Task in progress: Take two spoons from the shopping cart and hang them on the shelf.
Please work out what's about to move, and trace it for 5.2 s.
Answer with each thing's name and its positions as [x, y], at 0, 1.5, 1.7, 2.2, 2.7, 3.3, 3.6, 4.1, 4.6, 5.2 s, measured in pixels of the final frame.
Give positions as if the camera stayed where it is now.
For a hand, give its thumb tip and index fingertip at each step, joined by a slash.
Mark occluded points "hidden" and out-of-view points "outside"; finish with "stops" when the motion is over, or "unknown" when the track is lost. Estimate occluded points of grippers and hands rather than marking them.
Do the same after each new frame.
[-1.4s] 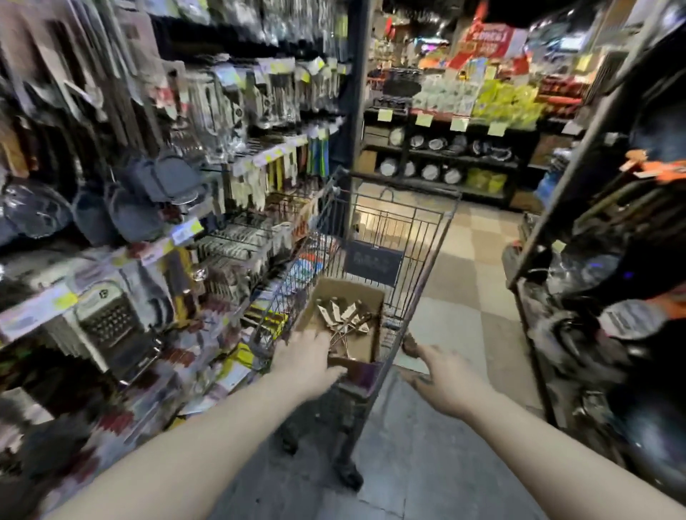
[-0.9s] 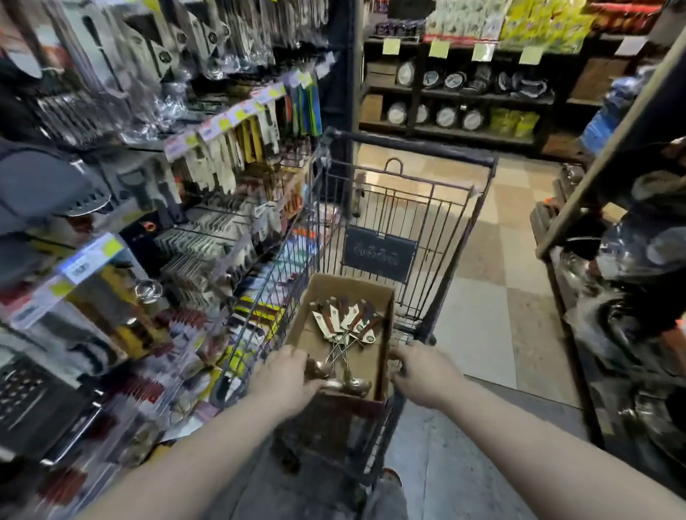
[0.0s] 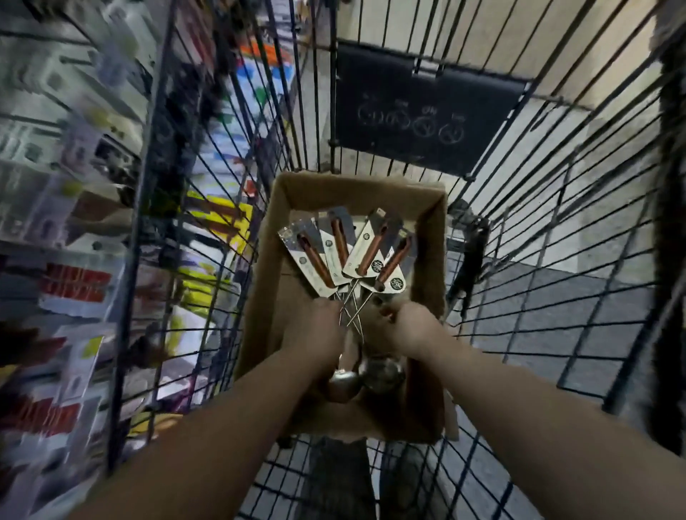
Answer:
steel ladle with wooden handle: [370, 298] [359, 258] [341, 322] hidden hidden hidden hidden hidden hidden hidden
steel ladle with wooden handle: [352, 292] [268, 276] [188, 393] hidden hidden hidden hidden hidden hidden hidden
left hand: [343, 324]/[341, 313] [267, 299]/[269, 291] [190, 460]/[204, 435] unknown
right hand: [375, 316]/[379, 318] [347, 267]/[337, 275] [316, 366]/[339, 445] unknown

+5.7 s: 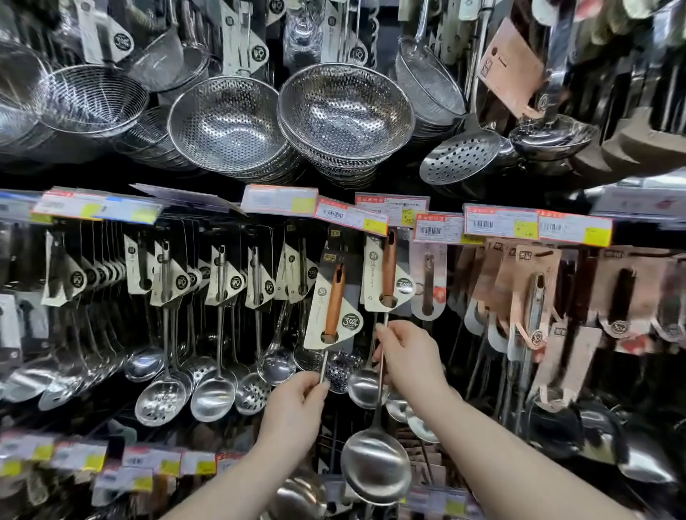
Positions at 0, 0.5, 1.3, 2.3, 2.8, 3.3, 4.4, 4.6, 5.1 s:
steel ladle with wooden handle: [385, 335] [378, 320] [373, 310] hidden hidden hidden hidden hidden hidden
steel ladle with wooden handle: [324, 370] [319, 368] [324, 342] [365, 334] [374, 325] [370, 316] [379, 317] [379, 317] hidden
left hand: [325, 374]/[329, 393] [321, 375]/[327, 389] [325, 358]/[332, 364] [373, 345]/[384, 353] [381, 333]/[390, 344] [343, 344]/[340, 341] [387, 455]/[368, 421] [423, 493]/[395, 450] unknown
right hand: [381, 323]/[376, 349] [375, 311]/[370, 329] [371, 307]/[368, 318] [368, 297]/[366, 300] [373, 288]/[370, 291] [370, 290]/[370, 296] [423, 433]/[429, 409] [470, 484]/[472, 454] unknown

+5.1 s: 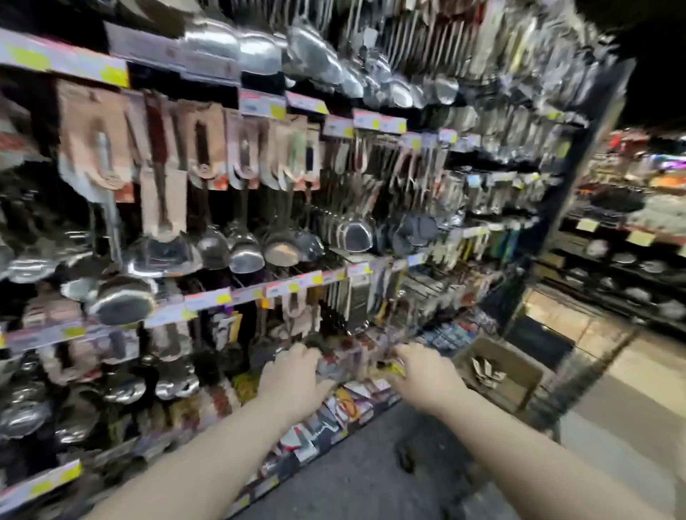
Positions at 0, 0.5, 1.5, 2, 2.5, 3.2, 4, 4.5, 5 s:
steel ladle with wooden handle: hidden [490, 381] [490, 381] [490, 381] [490, 384] [502, 364] [505, 307] [445, 282] [314, 347]
steel ladle with wooden handle: hidden [482, 379] [482, 379] [482, 379] [484, 380] [492, 361] [486, 309] [423, 300] [264, 408]
left hand: [334, 378]/[318, 359] [510, 405]/[489, 387] [505, 345]/[492, 343] [495, 368]/[488, 368] [486, 386]/[486, 388] [493, 363]/[499, 365] [487, 308]/[494, 312] [425, 295]/[435, 305] [266, 400]/[283, 415]
right hand: [385, 369]/[391, 353] [547, 417]/[554, 406] [548, 352]/[545, 353] [517, 373]/[513, 374] [489, 388]/[488, 392] [501, 368]/[498, 368] [505, 307]/[500, 305] [445, 290]/[450, 290] [310, 363]/[321, 371]

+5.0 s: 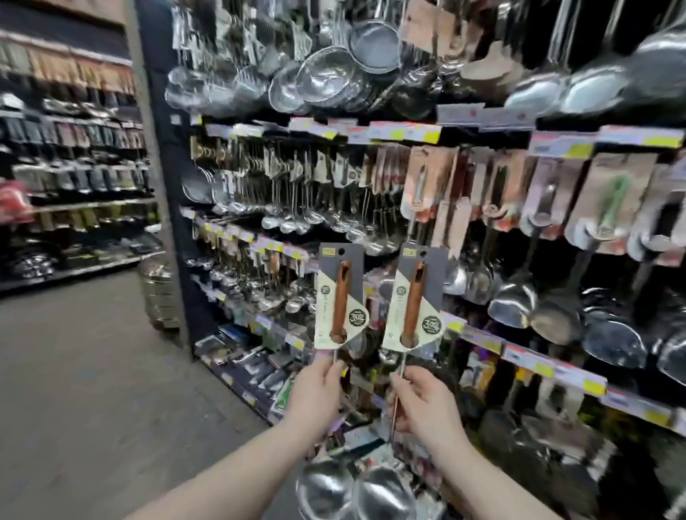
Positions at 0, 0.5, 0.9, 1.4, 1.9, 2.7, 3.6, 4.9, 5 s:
steel ladle with wooden handle: [402, 367] [290, 284] [311, 224] [337, 204] [333, 192] [365, 197] hidden hidden hidden
steel ladle with wooden handle: [334, 362] [242, 286] [276, 231] [305, 216] [309, 210] [315, 207] [323, 202] [343, 195] [347, 195]
left hand: [338, 358]/[339, 379] [247, 285]/[242, 301] [278, 230]/[282, 240] [307, 213]/[307, 223] [309, 208]/[311, 217] [314, 204]/[318, 212] [325, 204]/[318, 211] [343, 201]/[341, 207] [347, 203]/[345, 209]
right hand: [390, 376]/[389, 388] [284, 288]/[286, 300] [306, 227]/[307, 233] [332, 205]/[331, 211] [328, 187]/[325, 193] [360, 192]/[358, 198] [323, 184]/[326, 185] [342, 178]/[345, 186] [346, 180]/[348, 187]

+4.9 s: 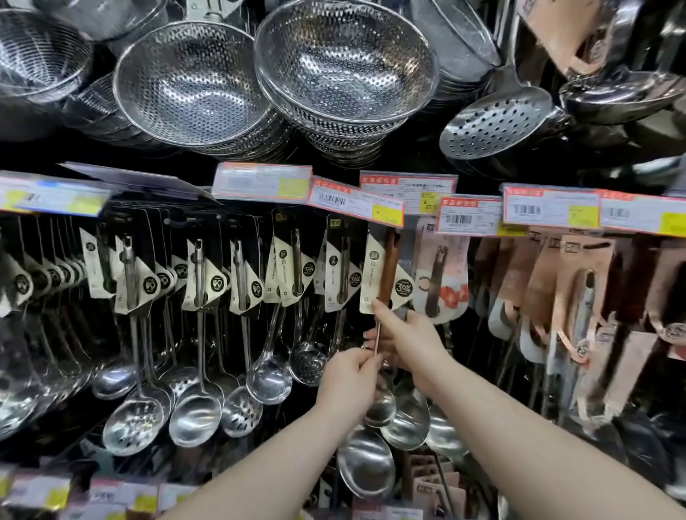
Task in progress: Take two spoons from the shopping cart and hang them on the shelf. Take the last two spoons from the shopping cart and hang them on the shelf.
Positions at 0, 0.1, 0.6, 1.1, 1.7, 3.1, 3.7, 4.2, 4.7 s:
steel ladle with wooden handle: [377, 338] [379, 332] [378, 326] [383, 317] stops
left hand: [379, 352]/[390, 373] [379, 351]/[393, 370] [373, 345]/[366, 341] [370, 432]/[345, 390] outside unknown
right hand: [371, 299]/[372, 314] [372, 301]/[374, 314] [373, 289]/[373, 306] [397, 390]/[407, 363] outside unknown

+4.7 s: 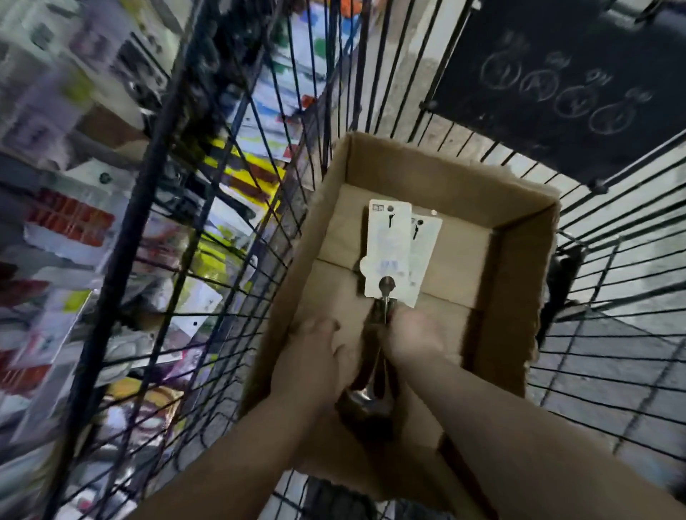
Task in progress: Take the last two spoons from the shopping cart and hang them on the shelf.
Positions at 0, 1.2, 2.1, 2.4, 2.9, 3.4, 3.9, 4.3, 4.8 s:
steel ladle with wooden handle: [385, 306] [487, 279] hidden hidden hidden hidden hidden hidden hidden
left hand: [346, 338]/[338, 317] [395, 319]/[404, 317] unknown
right hand: [386, 320]/[389, 317] [477, 287]/[472, 289] unknown

